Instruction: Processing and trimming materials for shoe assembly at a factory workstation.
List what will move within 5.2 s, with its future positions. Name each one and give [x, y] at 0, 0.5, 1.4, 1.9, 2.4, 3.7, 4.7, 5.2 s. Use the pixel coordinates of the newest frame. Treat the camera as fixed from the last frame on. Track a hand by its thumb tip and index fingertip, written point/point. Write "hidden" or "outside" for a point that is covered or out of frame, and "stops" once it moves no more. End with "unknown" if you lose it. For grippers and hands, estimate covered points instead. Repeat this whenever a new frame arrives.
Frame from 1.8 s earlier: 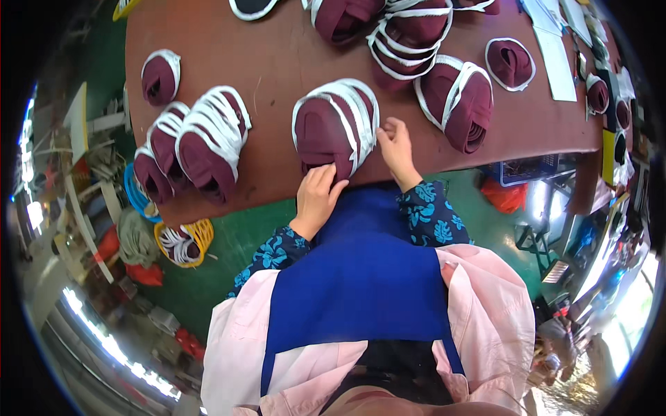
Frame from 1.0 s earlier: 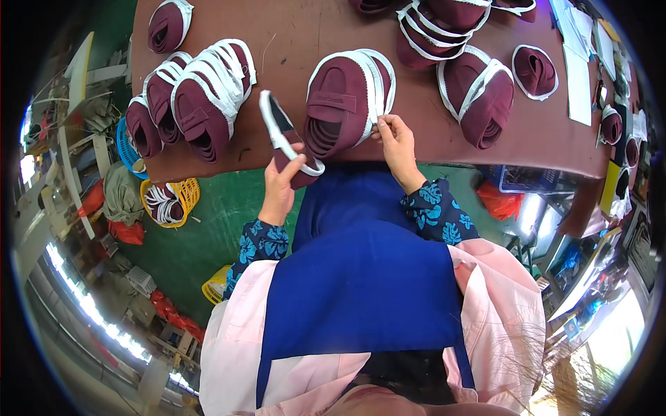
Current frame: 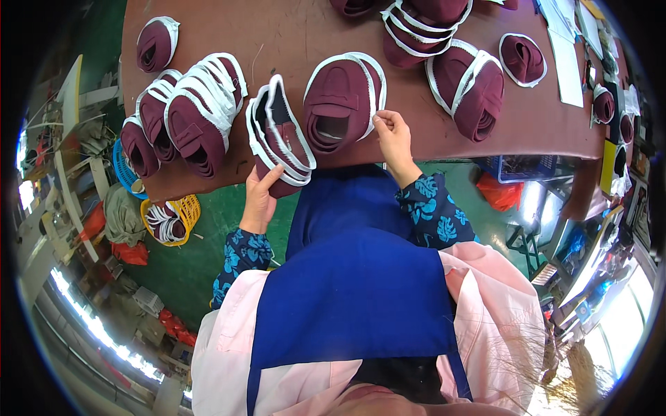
stack of maroon shoe uppers: [279, 137] [282, 128] [297, 113] [205, 19] [201, 29] stops
maroon shoe upper with white trim: hidden [346, 98] [352, 98] [346, 87] [231, 7] hidden hidden hidden
stack of maroon shoe uppers: [354, 5] [354, 5] [354, 5] [354, 5] [354, 5] [311, 57] [283, 100] [277, 87]
left hand: [282, 166]/[280, 151] [294, 163]/[285, 146] [293, 136]/[288, 115] [212, 37]/[204, 38] [246, 61]/[234, 49] [269, 78]/[299, 71] [280, 153]/[275, 149] [303, 167]/[303, 161]
right hand: [376, 117]/[378, 114] [376, 120]/[378, 120] [377, 113]/[385, 117] [373, 87]/[366, 82] [297, 9]/[289, 6] [307, 131]/[310, 117] [314, 118]/[315, 116] [300, 123]/[302, 111]

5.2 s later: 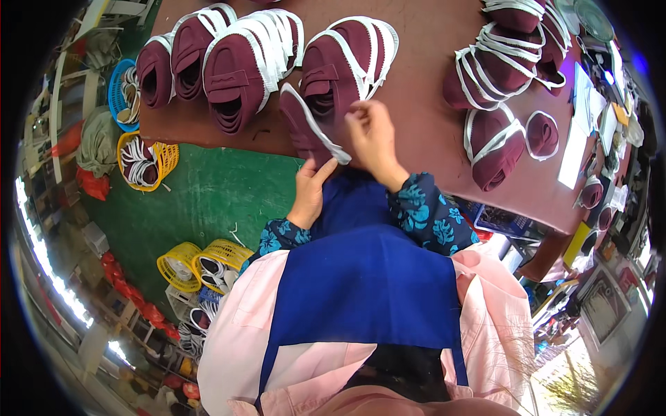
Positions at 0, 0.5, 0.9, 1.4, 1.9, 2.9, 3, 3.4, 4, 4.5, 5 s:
stack of maroon shoe uppers: [343, 73] [349, 62] [318, 81] [315, 96] [339, 69] [322, 76] [327, 74] [323, 77] outside outside outside
maroon shoe upper with white trim: hidden hidden hidden hidden hidden hidden hidden [377, 64] [378, 76] [378, 77] [350, 61]
left hand: [332, 159]/[333, 152] [321, 141]/[315, 122] [324, 128]/[308, 108] [318, 133]/[313, 112] [334, 121]/[325, 99] [318, 120]/[313, 98] [320, 126]/[316, 102] [299, 113]/[304, 100] [243, 8]/[224, 4] outside [353, 105]/[345, 91]
right hand: [351, 117]/[357, 107] [353, 97]/[357, 90] [340, 99]/[341, 98] [372, 87]/[380, 91] [355, 96]/[356, 97] [404, 87]/[407, 91] [387, 89]/[387, 90] [403, 79]/[399, 75] [404, 88]/[411, 88] [405, 91]/[410, 94] [376, 75]/[371, 71]

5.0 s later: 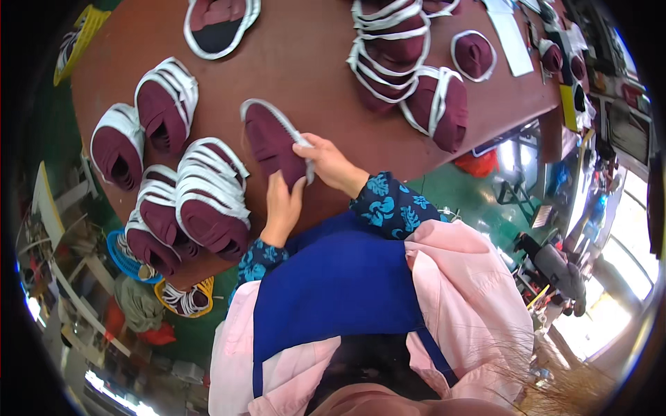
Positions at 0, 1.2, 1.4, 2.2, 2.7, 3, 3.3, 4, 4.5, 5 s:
maroon shoe upper with white trim: [276, 144] [290, 178] stops
stack of maroon shoe uppers: [438, 107] [437, 103] [430, 108] [435, 136] [446, 134] [445, 134] [433, 152] [441, 146] [432, 153] [448, 145]
left hand: [305, 180]/[291, 173] [459, 164]/[451, 138] [451, 168]/[440, 142] [393, 181]/[388, 172] [405, 184]/[389, 171] [418, 192]/[404, 178] [421, 191]/[407, 177] [430, 181]/[420, 170] [414, 181]/[398, 167] [427, 182]/[411, 166]
right hand: [302, 145]/[296, 141] [433, 78]/[434, 77] [429, 87]/[429, 91] [441, 136]/[439, 138] [443, 143]/[438, 144] [442, 137]/[445, 137] [432, 152]/[427, 154] [438, 141]/[438, 141] [444, 126]/[448, 122] [433, 129]/[429, 131]

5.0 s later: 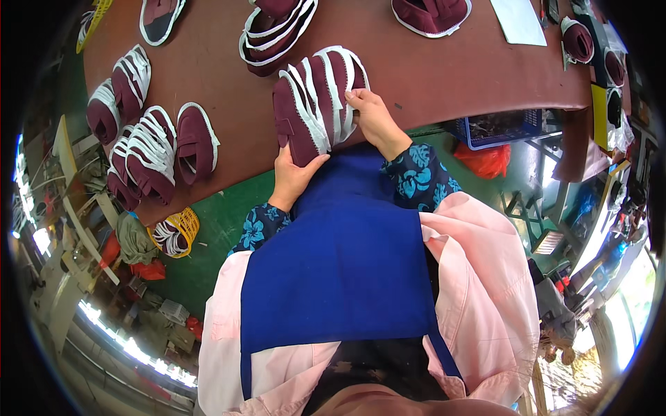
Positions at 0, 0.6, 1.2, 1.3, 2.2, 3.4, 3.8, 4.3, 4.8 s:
stack of maroon shoe uppers: [312, 106] [290, 113] [314, 108] [317, 116] [126, 97] stops
stack of maroon shoe uppers: [276, 34] [276, 34] [276, 34] [276, 34] [276, 34] [276, 34] [276, 34] [287, 11] [272, 20]
black-handled scissors: hidden hidden hidden hidden hidden [504, 219] [497, 177] [444, 95] [476, 43]
left hand: [326, 155]/[310, 135] [288, 154]/[284, 134] [326, 164]/[317, 136] [333, 169]/[319, 133] [144, 127]/[133, 122] [260, 43]/[274, 40] [263, 47]/[277, 44] [253, 52]/[265, 44] [237, 65]/[246, 55]
right hand: [349, 92]/[345, 95] [365, 86]/[374, 77] [344, 86]/[331, 82] [340, 89]/[329, 83] [330, 97]/[326, 99] [448, 175]/[456, 170] [490, 188]/[495, 178] [451, 102]/[447, 103] [484, 62]/[475, 56]

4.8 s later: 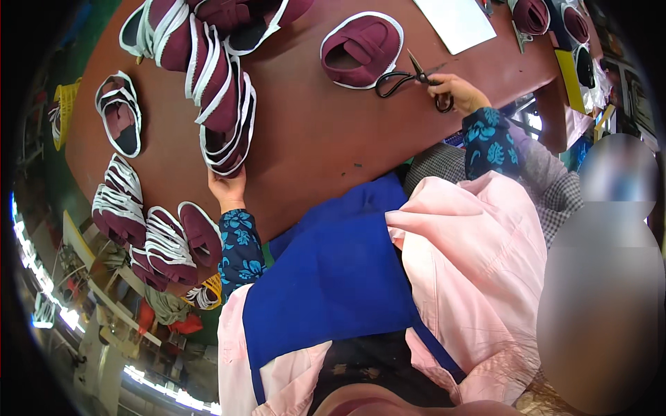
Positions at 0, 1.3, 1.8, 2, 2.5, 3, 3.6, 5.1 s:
stack of maroon shoe uppers: [225, 114] [219, 121] [186, 207] [224, 176] [244, 184] [230, 192] [243, 188] [227, 199]
black-handled scissors: [418, 79] [394, 101] stops
maroon shoe upper with white trim: hidden hidden hidden hidden hidden hidden [233, 231] [200, 247]
left hand: [212, 164]/[216, 150] [207, 151]/[222, 126] [220, 216]/[207, 194] [267, 212]/[252, 195] [283, 206]/[272, 188] [255, 220]/[259, 209] [226, 237]/[235, 231] [249, 206]/[260, 203]
right hand: [432, 91]/[422, 86] [219, 111]/[234, 95] [230, 173]/[225, 171] [281, 176]/[275, 175] [287, 174]/[289, 169] [278, 168]/[280, 166] [279, 168]/[282, 167] [250, 181]/[255, 172]

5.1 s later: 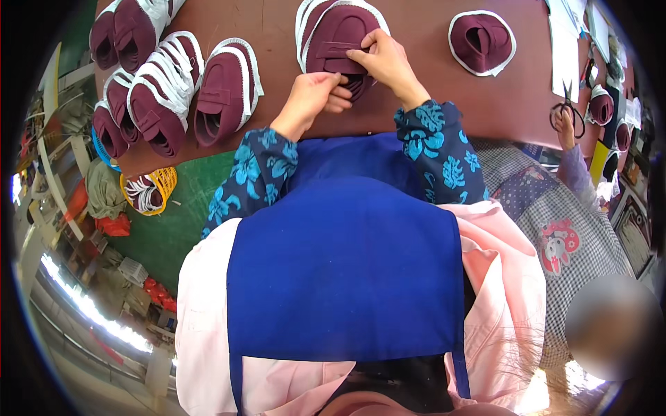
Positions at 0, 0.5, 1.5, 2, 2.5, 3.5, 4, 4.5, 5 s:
stack of maroon shoe uppers: [339, 44] [337, 48] [338, 48] [337, 49] [338, 49] [343, 30] [347, 35] [338, 41] [345, 41]
left hand: [339, 75]/[346, 82] [333, 55]/[345, 69] unknown
right hand: [358, 51]/[366, 49] [356, 51]/[366, 45] [355, 51]/[373, 47] [356, 50]/[374, 44] [355, 52]/[371, 49] [351, 56]/[348, 39] [345, 81]/[344, 50] [372, 77]/[375, 53] [377, 84]/[390, 59]

